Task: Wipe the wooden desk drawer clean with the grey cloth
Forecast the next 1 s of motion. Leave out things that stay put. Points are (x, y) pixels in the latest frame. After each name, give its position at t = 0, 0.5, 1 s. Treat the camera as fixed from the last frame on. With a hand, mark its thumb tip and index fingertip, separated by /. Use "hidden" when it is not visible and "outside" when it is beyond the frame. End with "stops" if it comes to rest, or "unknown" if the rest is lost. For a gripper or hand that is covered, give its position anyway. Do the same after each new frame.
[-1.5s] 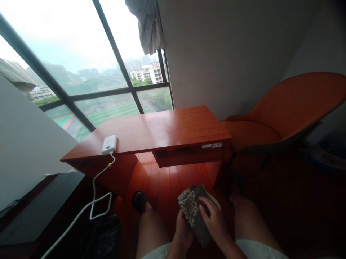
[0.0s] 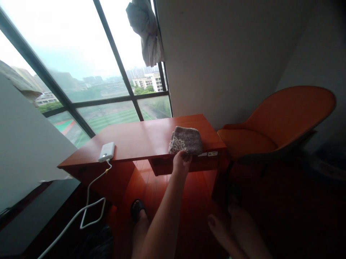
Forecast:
left hand: (184, 149)/(188, 150) (192, 150)/(194, 144) (193, 149)/(193, 141)
right hand: (210, 222)/(207, 219) (210, 227)/(205, 224) (208, 234)/(202, 231)

